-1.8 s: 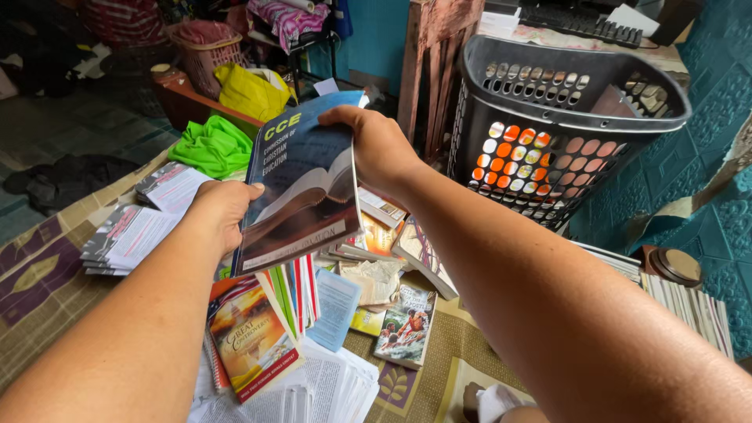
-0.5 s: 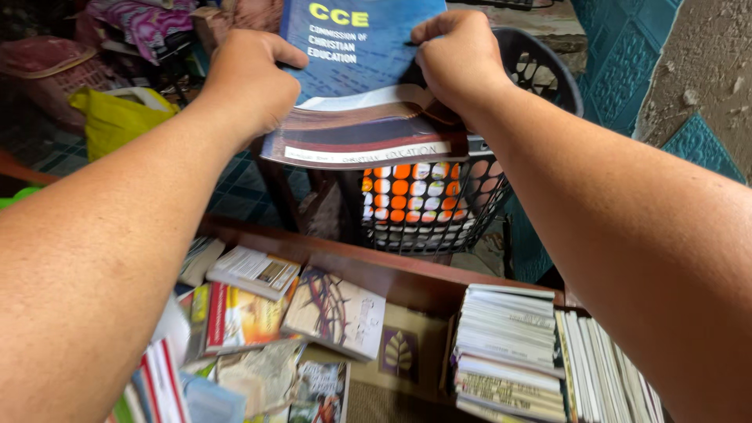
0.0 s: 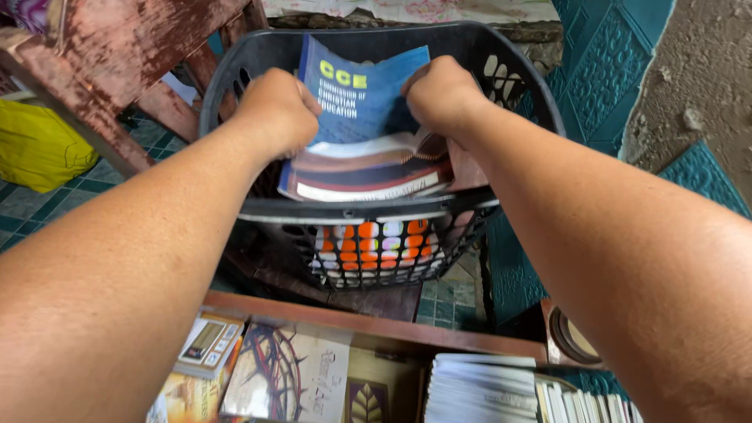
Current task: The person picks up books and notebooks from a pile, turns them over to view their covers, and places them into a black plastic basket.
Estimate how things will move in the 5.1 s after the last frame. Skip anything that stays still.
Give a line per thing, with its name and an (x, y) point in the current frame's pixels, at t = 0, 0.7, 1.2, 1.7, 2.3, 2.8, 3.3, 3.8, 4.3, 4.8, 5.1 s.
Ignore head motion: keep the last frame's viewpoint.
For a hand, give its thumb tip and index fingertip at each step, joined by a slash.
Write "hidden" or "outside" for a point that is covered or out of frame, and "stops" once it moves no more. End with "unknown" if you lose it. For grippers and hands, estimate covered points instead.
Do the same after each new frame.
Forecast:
blue CCE book: (362, 121) (361, 180) (360, 182) (369, 202) (365, 232) stops
left hand: (303, 123)/(315, 115) (304, 188)/(308, 177) (313, 180)/(316, 184) (319, 183)/(320, 183) (342, 132)/(327, 138) (174, 166)/(155, 115) outside outside outside outside/(78, 412) outside/(63, 411)
right hand: (422, 90)/(407, 90) (396, 156)/(392, 157) (405, 157)/(386, 155) (400, 182)/(398, 185) (369, 124)/(357, 107) (189, 116)/(146, 99) outside outside (140, 415)/(152, 400) (136, 422)/(131, 397) outside/(127, 396)

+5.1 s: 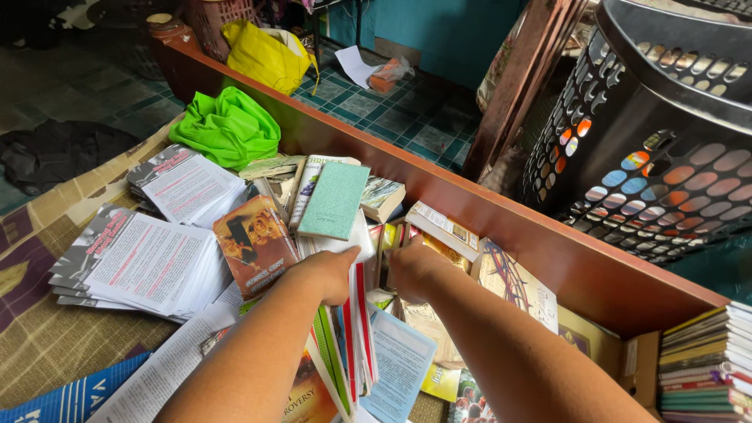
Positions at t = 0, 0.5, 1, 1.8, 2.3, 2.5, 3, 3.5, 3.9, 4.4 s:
green and yellow paperback: (383, 249) (383, 249) (383, 249) (391, 257) (396, 262) (398, 264) (398, 256) (379, 250) (372, 246) (286, 218)
Great Controversy paperback: (432, 247) (432, 247) (432, 247) hidden hidden hidden hidden (420, 251) (427, 288) (366, 254)
stack of green and red spiral notebooks: (347, 335) (347, 335) (347, 335) (347, 335) (347, 335) (334, 360) stops
brown paperback: (256, 244) (256, 244) (256, 244) (256, 244) (256, 244) (242, 278) (256, 326) stops
left hand: (331, 291)/(354, 247) (365, 262)/(358, 240) (339, 244)/(343, 217) (359, 264)/(345, 240) (360, 293)/(351, 267) (347, 294)/(330, 271) (368, 266)/(364, 257) (384, 217)/(400, 249) (403, 251)/(392, 249) (322, 234)/(302, 218)
right hand: (408, 280)/(392, 257) (391, 276)/(391, 233) (366, 268)/(396, 221) (374, 290)/(381, 248) (392, 287)/(389, 258) (418, 276)/(413, 261) (408, 275)/(399, 253) (399, 293)/(389, 281) (406, 248)/(401, 249) (411, 228)/(409, 218)

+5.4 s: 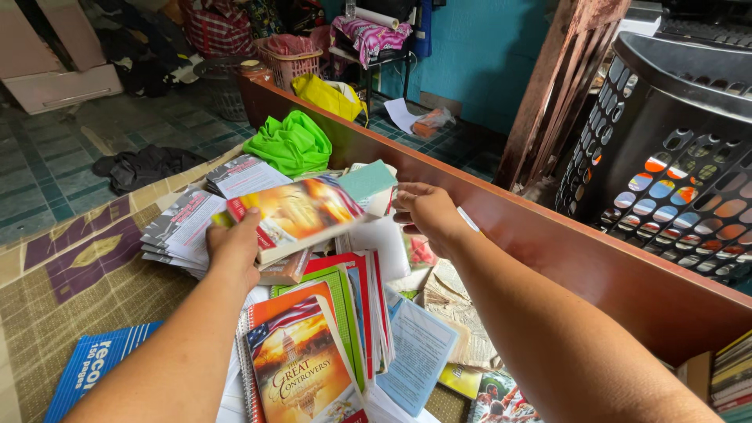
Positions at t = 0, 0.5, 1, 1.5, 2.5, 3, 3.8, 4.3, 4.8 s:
green and yellow paperback: (223, 220) (259, 236) hidden hidden (395, 249) (400, 174) (393, 164) (469, 110) (619, 41)
Great Controversy paperback: (315, 239) (337, 216) (336, 203) (320, 216) (372, 201) (359, 216) (395, 244) stops
left hand: (257, 206)/(253, 206) (289, 242)/(271, 281) (296, 247)/(259, 223) (292, 249)/(281, 252) (283, 250)/(273, 231) (350, 242)/(339, 227) (385, 178)/(378, 167) (463, 110)/(444, 84) (623, 33)/(626, 11)
right hand: (401, 193)/(398, 187) (399, 248)/(399, 232) (323, 237)/(325, 220) (333, 218)/(321, 214) (397, 197)/(410, 186) (416, 178)/(415, 147) (438, 171)/(439, 142) (532, 108)/(532, 82) (711, 19)/(700, 2)

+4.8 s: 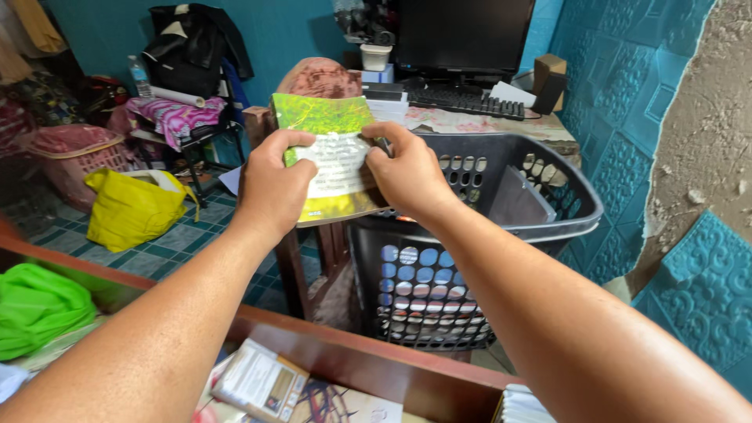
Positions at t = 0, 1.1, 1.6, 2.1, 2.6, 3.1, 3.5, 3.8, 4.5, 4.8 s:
green and yellow paperback: (331, 159) (461, 218) (465, 280) (456, 272) stops
Great Controversy paperback: outside outside outside outside outside outside outside outside outside (90, 415)
left hand: (309, 168)/(311, 143) (445, 236)/(452, 223) (445, 230)/(449, 236) (438, 197)/(454, 195) (358, 192)/(362, 179) (200, 271)/(202, 235) (127, 395)/(123, 364) outside/(108, 401) outside outside/(79, 386)
right hand: (373, 153)/(369, 132) (501, 222)/(487, 224) (511, 227)/(506, 229) (486, 187)/(473, 177) (402, 181)/(389, 168) (280, 245)/(272, 228) (175, 381)/(187, 356) outside/(182, 391) outside (160, 379)/(164, 366)

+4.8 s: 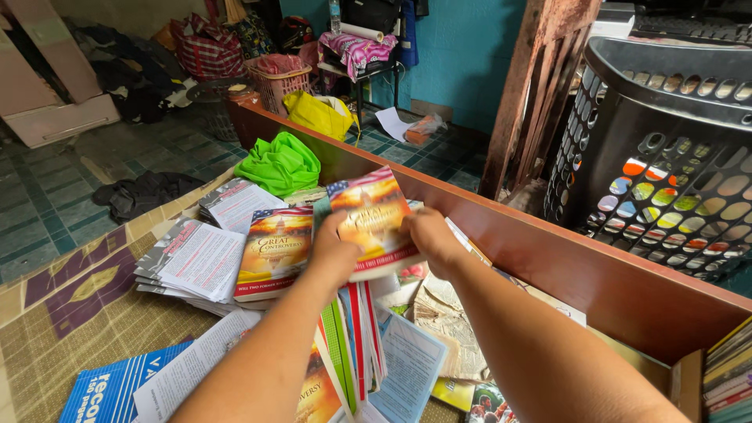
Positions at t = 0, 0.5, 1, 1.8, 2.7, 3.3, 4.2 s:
Great Controversy paperback: (376, 223) (373, 203) (416, 140) (582, 82) (679, 119) (694, 158) (663, 215)
left hand: (361, 251)/(347, 215) (360, 225)/(361, 202) (400, 146)/(396, 140) (591, 75)/(573, 70) (667, 117)/(664, 120) (689, 156)/(704, 149) (716, 108)/(722, 108)
right hand: (402, 223)/(396, 219) (406, 212)/(389, 195) (451, 142)/(443, 133) (662, 48)/(639, 47) outside/(741, 105) outside/(749, 160) outside/(744, 95)

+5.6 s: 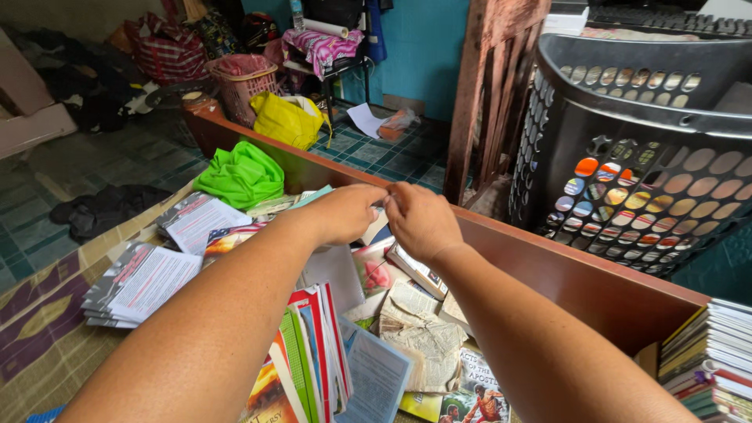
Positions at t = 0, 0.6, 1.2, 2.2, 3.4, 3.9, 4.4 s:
stack of green and red spiral notebooks: (311, 347) (311, 347) (304, 351) (280, 361) (304, 346) (301, 333) (302, 321)
left hand: (376, 213)/(386, 200) (318, 284)/(325, 260) (324, 288)/(319, 278) (268, 316)/(278, 279) (286, 303)/(278, 275) (282, 292)/(274, 273) (294, 311)/(285, 287)
right hand: (387, 197)/(391, 193) (345, 275)/(351, 249) (347, 279)/(349, 241) (287, 320)/(298, 288) (325, 275)/(339, 248) (316, 266)/(328, 229) (328, 255)/(355, 215)

